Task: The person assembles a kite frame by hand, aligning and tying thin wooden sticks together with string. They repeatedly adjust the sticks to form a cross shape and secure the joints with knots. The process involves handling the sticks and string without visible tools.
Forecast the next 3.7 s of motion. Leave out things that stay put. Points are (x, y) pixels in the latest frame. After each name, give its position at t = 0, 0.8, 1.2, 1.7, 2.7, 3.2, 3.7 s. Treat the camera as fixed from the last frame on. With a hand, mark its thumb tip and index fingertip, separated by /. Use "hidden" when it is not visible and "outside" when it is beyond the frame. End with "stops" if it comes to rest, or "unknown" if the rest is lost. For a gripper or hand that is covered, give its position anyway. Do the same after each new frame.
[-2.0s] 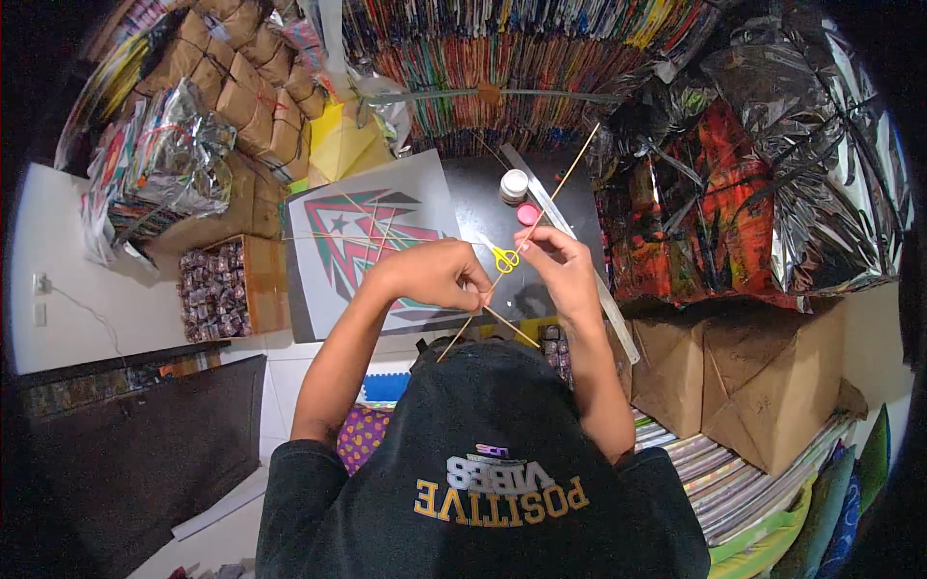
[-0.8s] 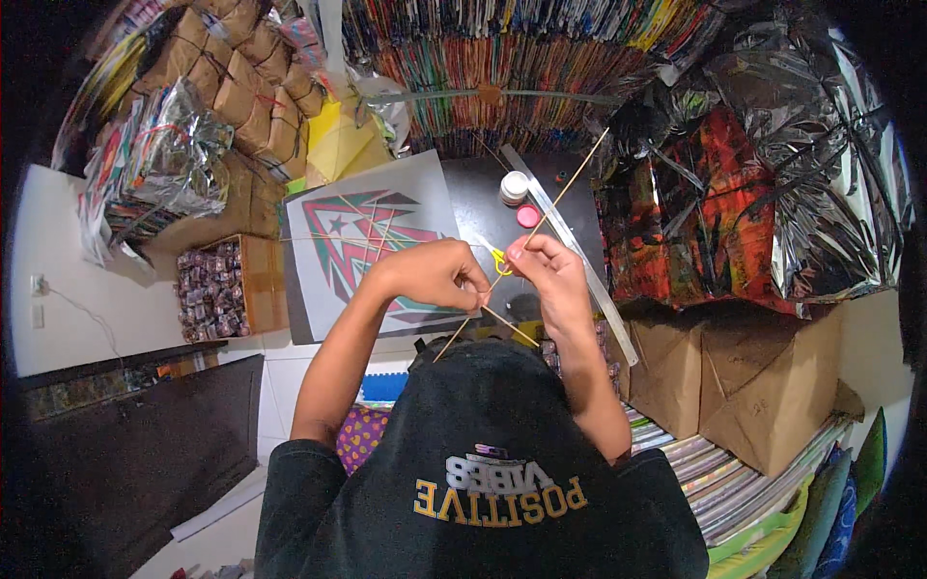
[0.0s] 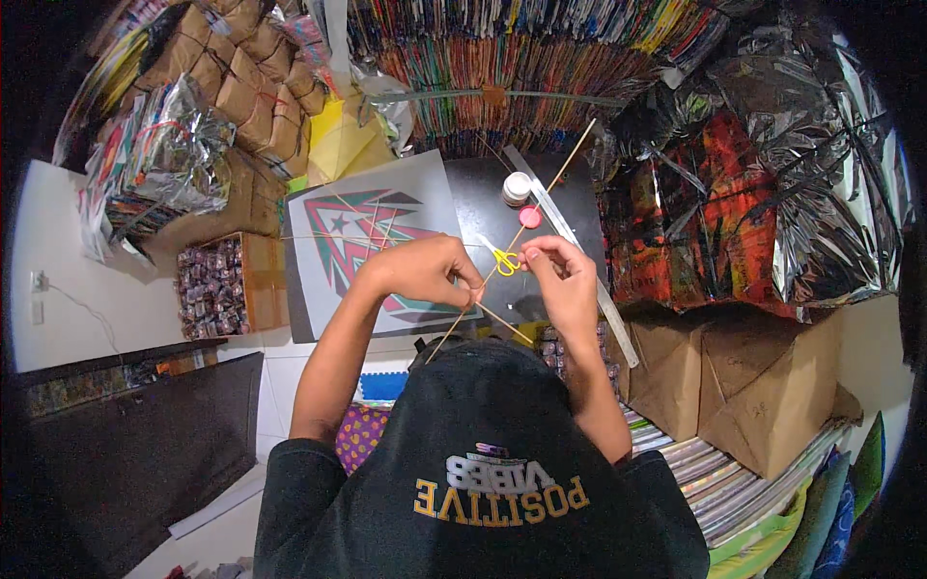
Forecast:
crossed wooden sticks (kite frame): (477, 298) (464, 288) (446, 272) (441, 270) (421, 232) (433, 225) (473, 240)
thin string: hidden (522, 259) (573, 229) hidden hidden hidden hidden
left hand: (466, 304)/(471, 301) (453, 292)/(461, 291) (437, 279)/(442, 280) (432, 277)/(438, 278) (414, 237)/(415, 239) (426, 232)/(427, 227) (461, 244)/(471, 231)
right hand: (530, 250)/(524, 248) (599, 239)/(590, 234) (619, 244)/(609, 243) (578, 266)/(579, 253) (506, 299)/(498, 301) (511, 310)/(498, 295) (476, 265)/(471, 234)

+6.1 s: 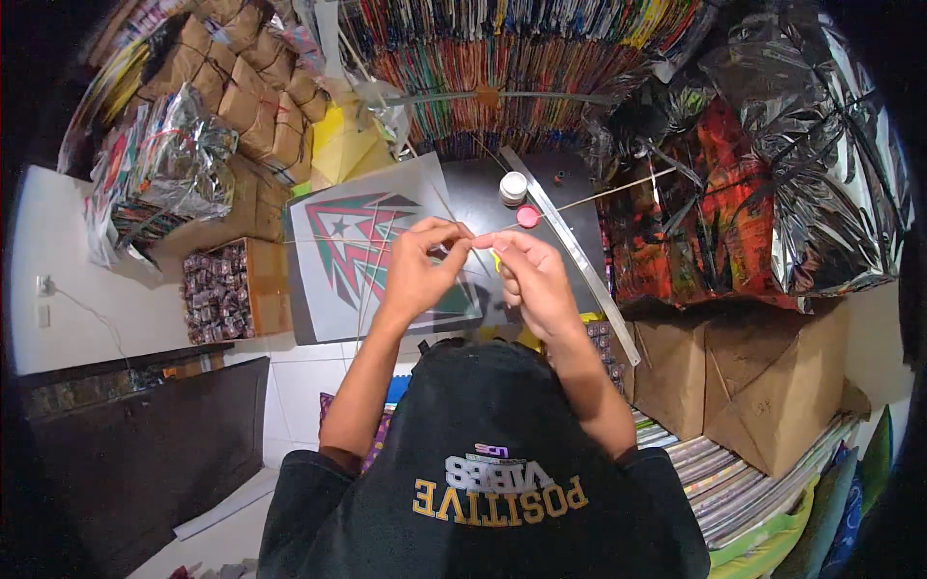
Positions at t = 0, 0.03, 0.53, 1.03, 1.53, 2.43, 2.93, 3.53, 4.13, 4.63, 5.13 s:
crossed wooden sticks (kite frame): (469, 239) (465, 238) (423, 273) (497, 255) (491, 232) (422, 271) (478, 237) (483, 245) (410, 277) (477, 252) (481, 246)
thin string: hidden hidden (612, 242) hidden hidden (598, 241) hidden hidden (584, 239) hidden hidden
left hand: (468, 245)/(469, 238) (460, 244)/(461, 237) (423, 280)/(427, 274) (487, 264)/(493, 254) (486, 240)/(488, 232) (420, 276)/(423, 272) (469, 243)/(474, 237) (482, 250)/(485, 240) (407, 281)/(409, 280) (466, 260)/(471, 257) (477, 253)/(479, 250)
right hand: (499, 244)/(481, 250) (503, 247)/(486, 253) (662, 240)/(658, 237) (526, 262)/(503, 255) (497, 282)/(480, 286) (666, 235)/(662, 234) (513, 261)/(492, 242) (509, 237)/(488, 244) (646, 228)/(642, 226) (496, 275)/(484, 253) (497, 292)/(483, 301)

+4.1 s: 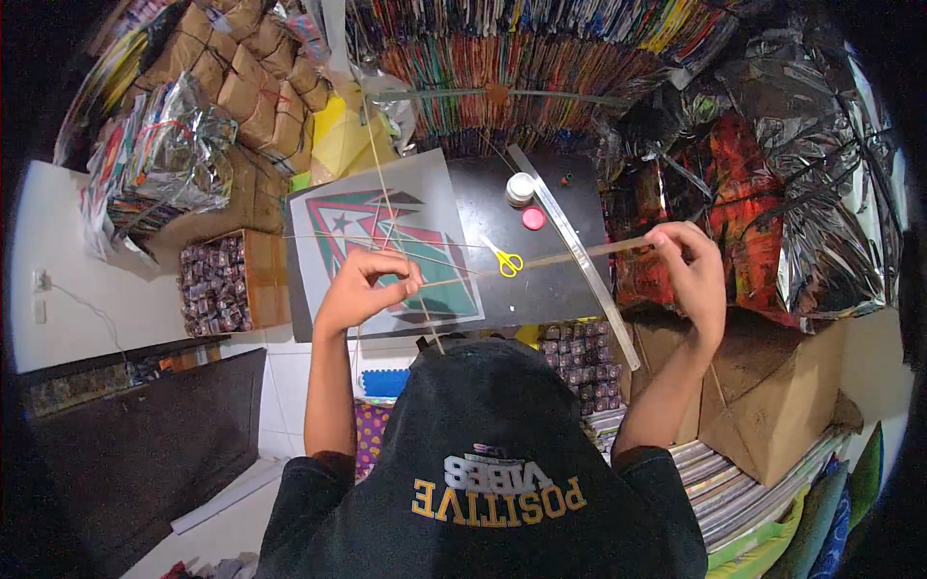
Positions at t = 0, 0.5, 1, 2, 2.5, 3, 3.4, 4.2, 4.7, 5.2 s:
crossed wooden sticks (kite frame): (416, 282) (487, 261) (489, 253) (454, 266) (469, 230) (484, 270) (418, 281) (462, 233) (450, 222) (438, 210)
thin string: (594, 249) hidden hidden hidden hidden hidden (552, 269) hidden hidden hidden
left hand: (413, 286)/(415, 285) (476, 269)/(480, 265) (486, 259)/(488, 256) (445, 275)/(447, 271) (463, 236)/(467, 229) (480, 283)/(483, 273) (419, 288)/(417, 279) (451, 239)/(456, 234) (441, 222)/(454, 215) (427, 211)/(443, 204)
right hand: (657, 242)/(653, 239) (505, 283)/(493, 259) (506, 302)/(491, 310) (615, 269)/(612, 248) (494, 291)/(476, 294) (518, 254)/(493, 273) (608, 263)/(598, 267) (494, 257)/(475, 230) (467, 266)/(460, 262) (473, 249)/(468, 251)

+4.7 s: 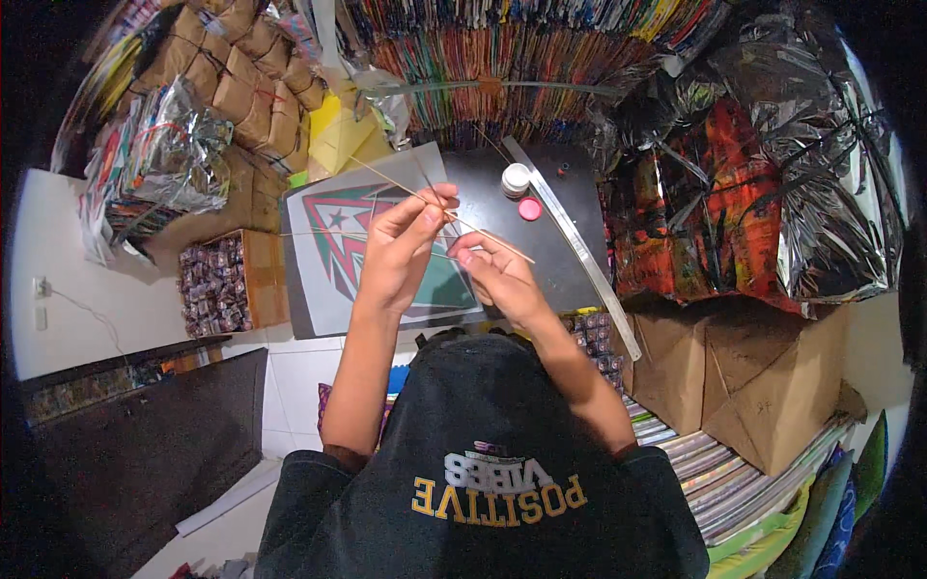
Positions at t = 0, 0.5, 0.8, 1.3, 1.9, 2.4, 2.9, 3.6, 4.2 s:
crossed wooden sticks (kite frame): (443, 211) (431, 199) (421, 190) (442, 192) (458, 204) (466, 207) stops
thin string: hidden hidden (443, 242) (458, 241) (460, 232) stops
left hand: (434, 211)/(448, 204) (420, 201)/(436, 193) (410, 193)/(424, 186) (434, 194)/(442, 193) (453, 207)/(458, 204) (459, 211)/(465, 209) (461, 211)/(469, 212) (452, 204)/(459, 203) (456, 206)/(462, 202)
right hand: (463, 256)/(455, 252) (468, 240)/(463, 241) (457, 258)/(454, 260) (480, 246)/(480, 236) (465, 236)/(476, 217) (466, 236)/(467, 222) (467, 237)/(474, 212) (477, 239)/(483, 210) (479, 232)/(491, 210)

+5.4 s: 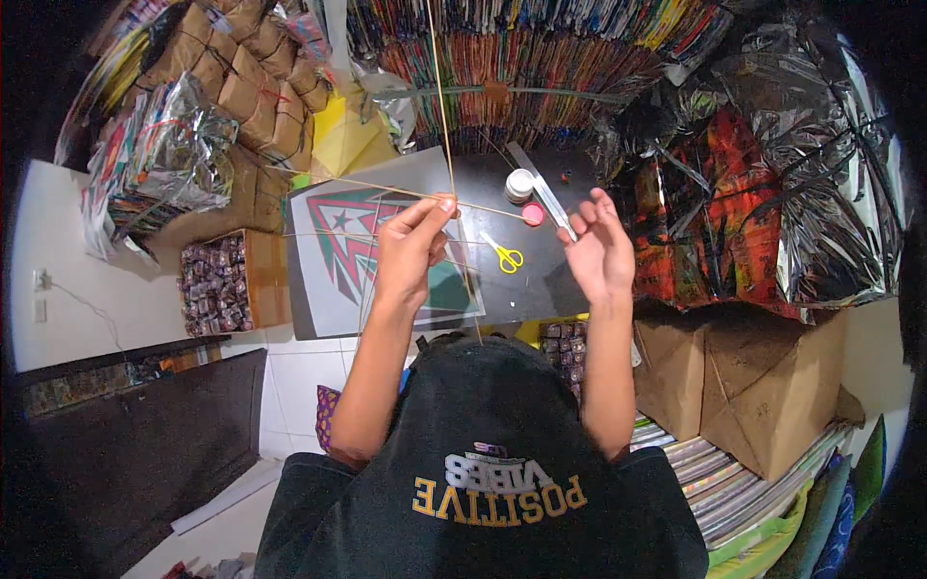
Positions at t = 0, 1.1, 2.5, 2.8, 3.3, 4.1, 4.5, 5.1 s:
crossed wooden sticks (kite frame): (453, 201) (489, 246) (468, 226) (482, 224) (486, 217) (545, 224) (517, 197) (496, 181)
left hand: (448, 203)/(456, 204) (483, 249)/(486, 252) (461, 227)/(467, 225) (477, 226)/(481, 225) (484, 217)/(488, 214) (536, 224)/(544, 219) (509, 199)/(516, 195) (490, 181)/(498, 176)
right hand: (600, 209)/(593, 193) (649, 232)/(651, 222) (619, 260)/(620, 258) (635, 250)/(636, 250) (535, 252)/(514, 255) (570, 262)/(569, 258) (541, 268)/(538, 263) (523, 259)/(517, 252)

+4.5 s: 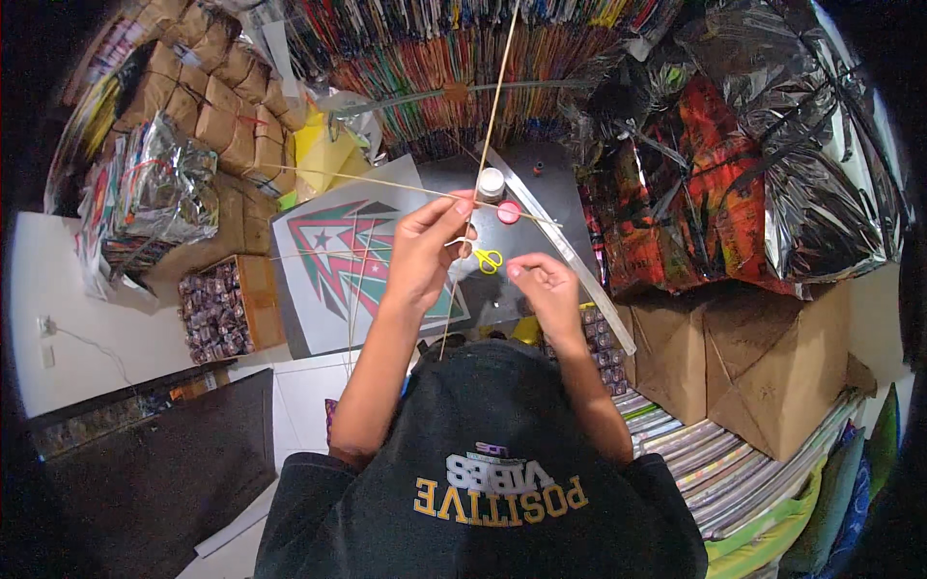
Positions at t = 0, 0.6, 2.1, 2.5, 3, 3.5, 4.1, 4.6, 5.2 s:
crossed wooden sticks (kite frame): (472, 201) (449, 188) (476, 200) (475, 203) (476, 205) (475, 209) (481, 211) (478, 212) (468, 210)
left hand: (463, 205)/(473, 199) (441, 189)/(451, 183) (465, 202)/(476, 197) (464, 206)/(474, 203) (464, 207)/(474, 205) (464, 210)/(474, 206) (470, 211)/(481, 210) (467, 212)/(479, 211) (456, 211)/(467, 210)
right hand: (511, 269)/(509, 263) (490, 262)/(485, 256) (469, 223)/(475, 206) (468, 226)/(462, 213) (487, 223)/(472, 212) (487, 224)/(484, 209) (514, 211)/(508, 193) (477, 257)/(472, 244) (535, 218)/(520, 222)

